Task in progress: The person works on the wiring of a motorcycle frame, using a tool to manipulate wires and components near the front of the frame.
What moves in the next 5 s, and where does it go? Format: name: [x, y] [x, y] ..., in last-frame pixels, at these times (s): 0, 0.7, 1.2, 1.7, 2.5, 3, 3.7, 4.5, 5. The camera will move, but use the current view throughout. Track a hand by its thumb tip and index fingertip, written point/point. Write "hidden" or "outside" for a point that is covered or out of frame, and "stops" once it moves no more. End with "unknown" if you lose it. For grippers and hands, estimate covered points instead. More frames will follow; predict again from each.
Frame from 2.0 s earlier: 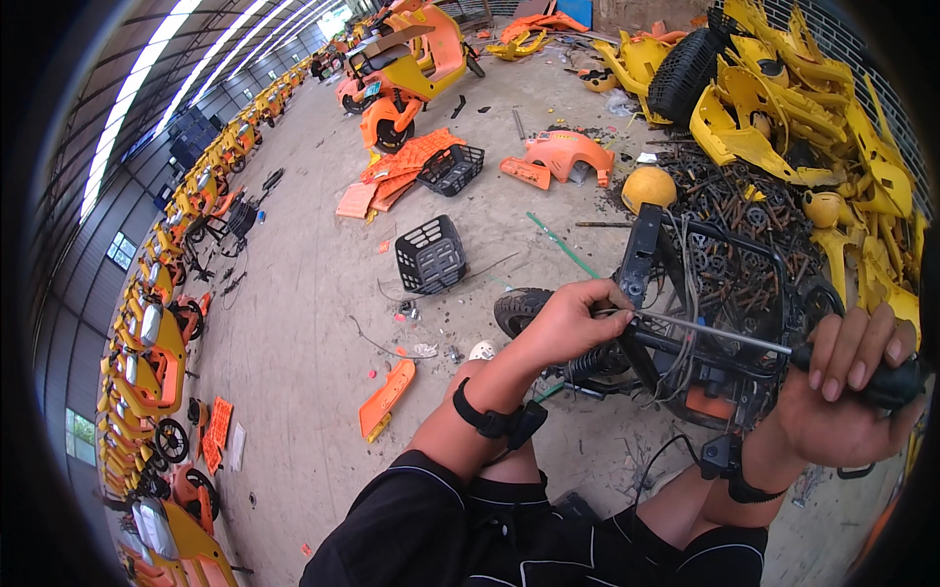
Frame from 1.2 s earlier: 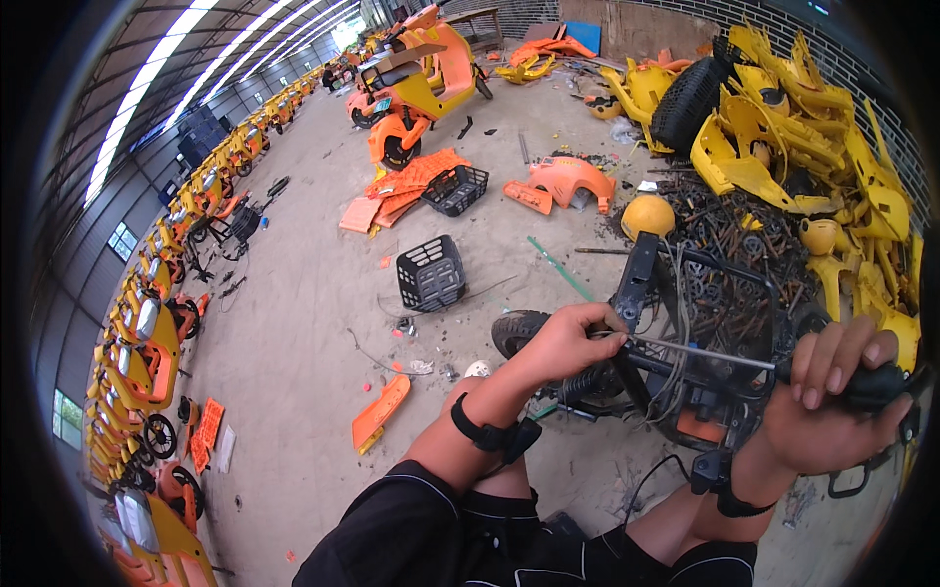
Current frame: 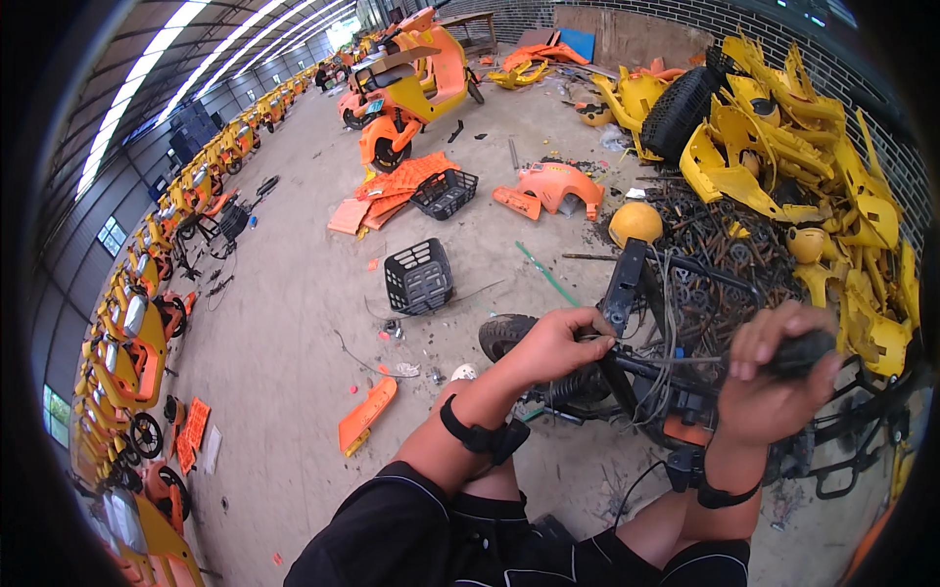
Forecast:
long screwdriver with black handle: [720, 360] [754, 367] [758, 368] [763, 365] [760, 359] [754, 362] [750, 364] [730, 310] [701, 262]
right hand: [844, 371]/[788, 329] [891, 405]/[860, 365] [892, 409]/[862, 367] [894, 415]/[869, 365] [895, 397]/[862, 349] [894, 398]/[862, 354] [888, 387]/[854, 347] [885, 244]/[828, 232] [827, 113]/[766, 144]

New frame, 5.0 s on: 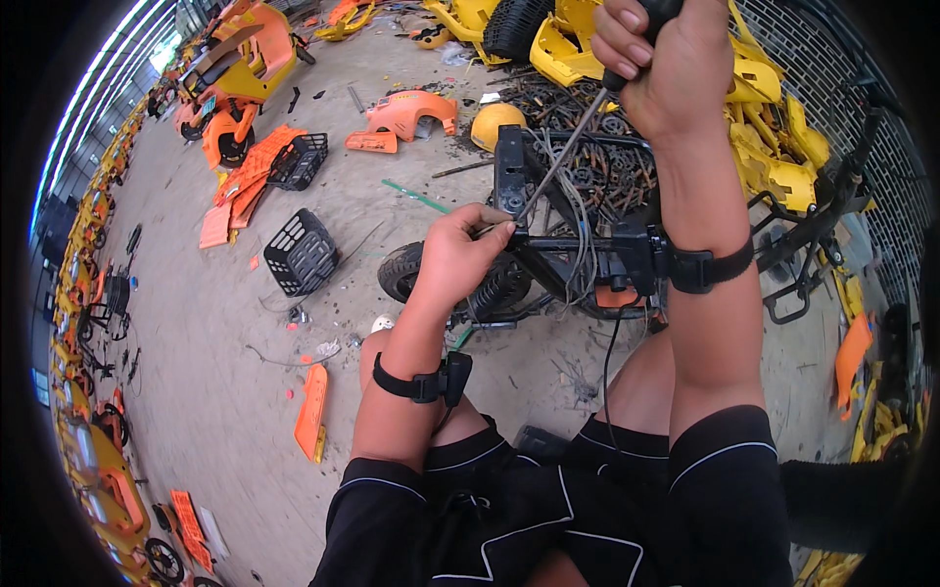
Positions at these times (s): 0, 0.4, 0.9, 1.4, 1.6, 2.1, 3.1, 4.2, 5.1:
long screwdriver with black handle: [595, 107] [545, 97] [514, 99] [486, 109] [484, 108] [480, 112] [467, 114] [582, 98] [569, 109]
thin grey cable: [493, 226] [487, 227] [489, 229] [488, 226] [487, 227] [488, 228] [477, 238] [506, 227] [497, 226]

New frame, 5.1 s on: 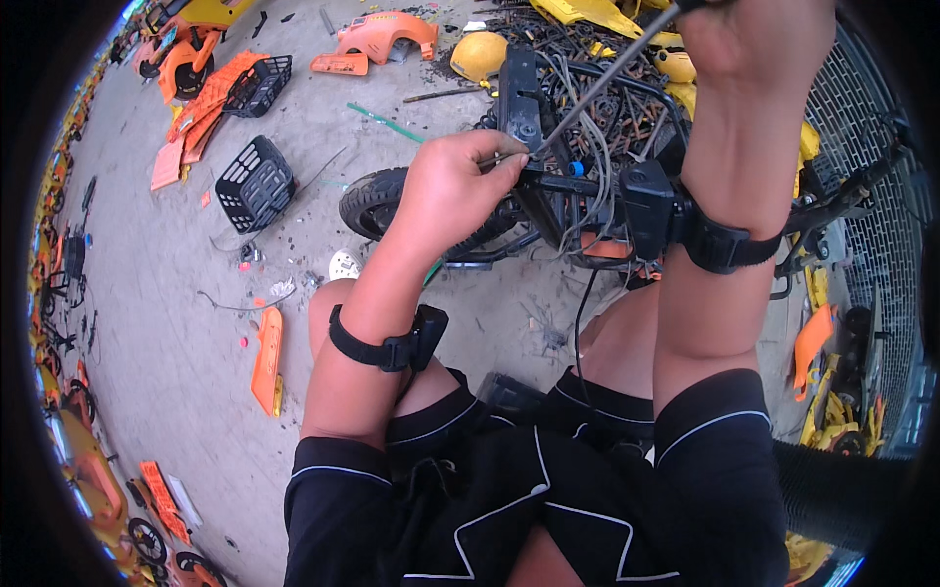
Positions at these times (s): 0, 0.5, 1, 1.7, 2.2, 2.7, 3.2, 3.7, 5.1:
long screwdriver with black handle: [646, 38] [500, 59] [695, 45] [722, 130] [727, 145] [736, 172] [720, 162] [726, 174] [714, 159]

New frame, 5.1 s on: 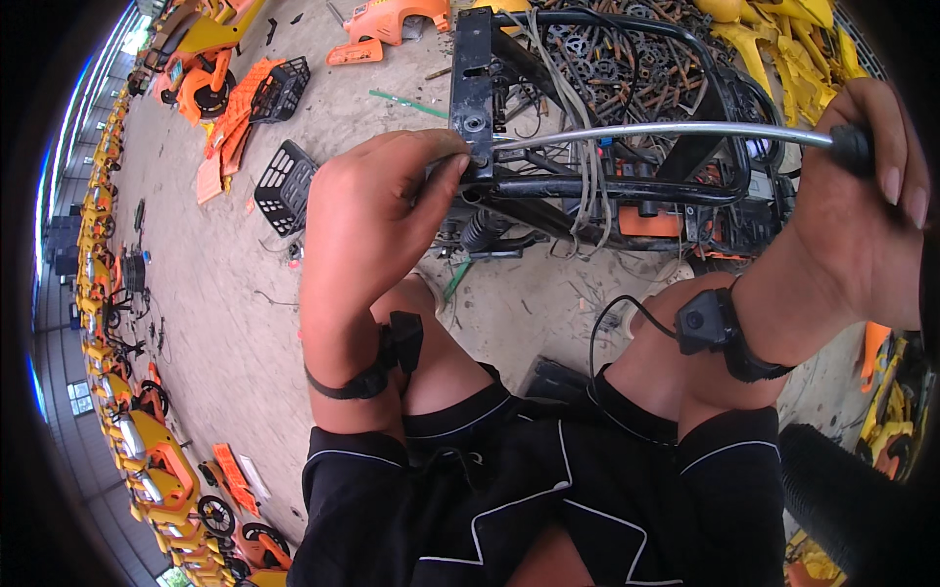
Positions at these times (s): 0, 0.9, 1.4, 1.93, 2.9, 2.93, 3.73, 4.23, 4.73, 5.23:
long screwdriver with black handle: [749, 129] [741, 130] [737, 131] [742, 135] outside outside outside outside outside outside
thin grey cable: [444, 161] [433, 170] [434, 171] [433, 172] [467, 158] [468, 157] [472, 153] [459, 156] [452, 157] [471, 151]
left hand: [454, 167]/[456, 150] [456, 176]/[456, 167] [458, 178]/[457, 165] [458, 178]/[458, 166] [483, 165]/[476, 156] stops

